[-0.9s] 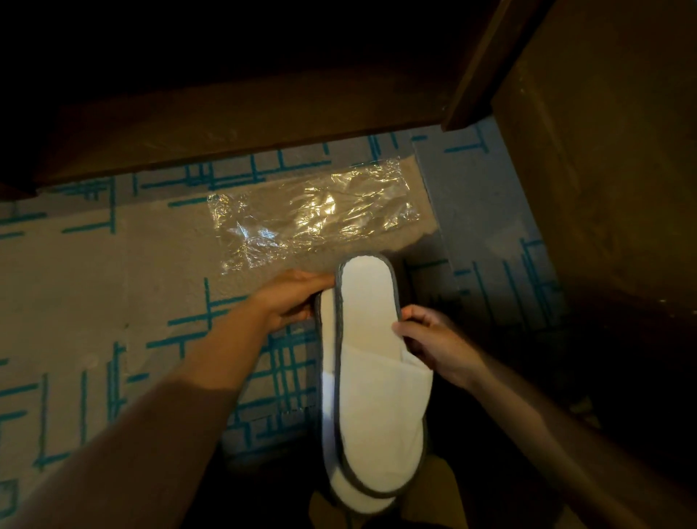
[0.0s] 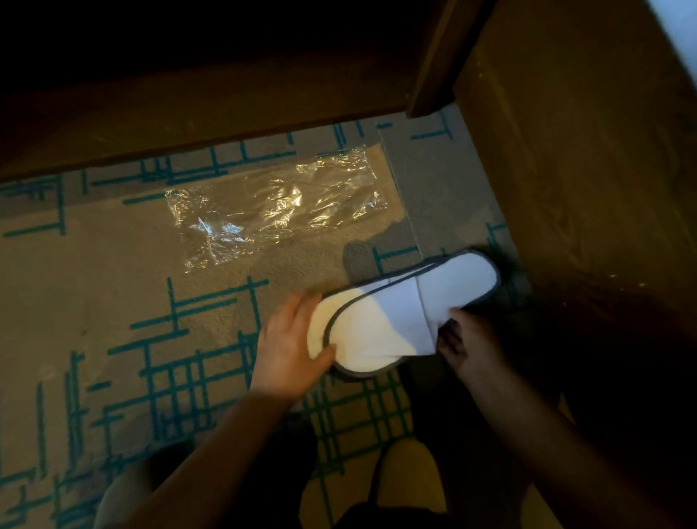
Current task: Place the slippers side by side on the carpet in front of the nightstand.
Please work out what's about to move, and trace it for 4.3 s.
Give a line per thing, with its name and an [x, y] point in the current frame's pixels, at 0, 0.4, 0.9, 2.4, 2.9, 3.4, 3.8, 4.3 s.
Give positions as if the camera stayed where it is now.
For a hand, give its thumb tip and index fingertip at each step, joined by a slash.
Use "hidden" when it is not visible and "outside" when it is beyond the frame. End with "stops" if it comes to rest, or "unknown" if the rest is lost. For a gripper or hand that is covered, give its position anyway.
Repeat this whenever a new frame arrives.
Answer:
white slipper with grey trim: [412, 311] [401, 249] [374, 270] [378, 260] [383, 260] [395, 241] [398, 236] [399, 235]
white slipper with grey trim: [365, 289] [398, 324] [397, 338] [397, 336] [396, 324] [409, 304] [412, 298] [414, 296]
left hand: [334, 344]/[317, 292] [342, 400]/[339, 332] [345, 376]/[337, 318] [345, 373]/[336, 281] [351, 371]/[335, 277] [361, 345]/[354, 257] [366, 336]/[357, 248] [365, 336]/[358, 250]
right hand: [444, 309]/[441, 309] [431, 266]/[426, 263] [417, 286]/[414, 287] [397, 338]/[398, 262] [395, 324]/[404, 266] [409, 305]/[416, 250] [412, 299]/[418, 243] [414, 298]/[420, 244]

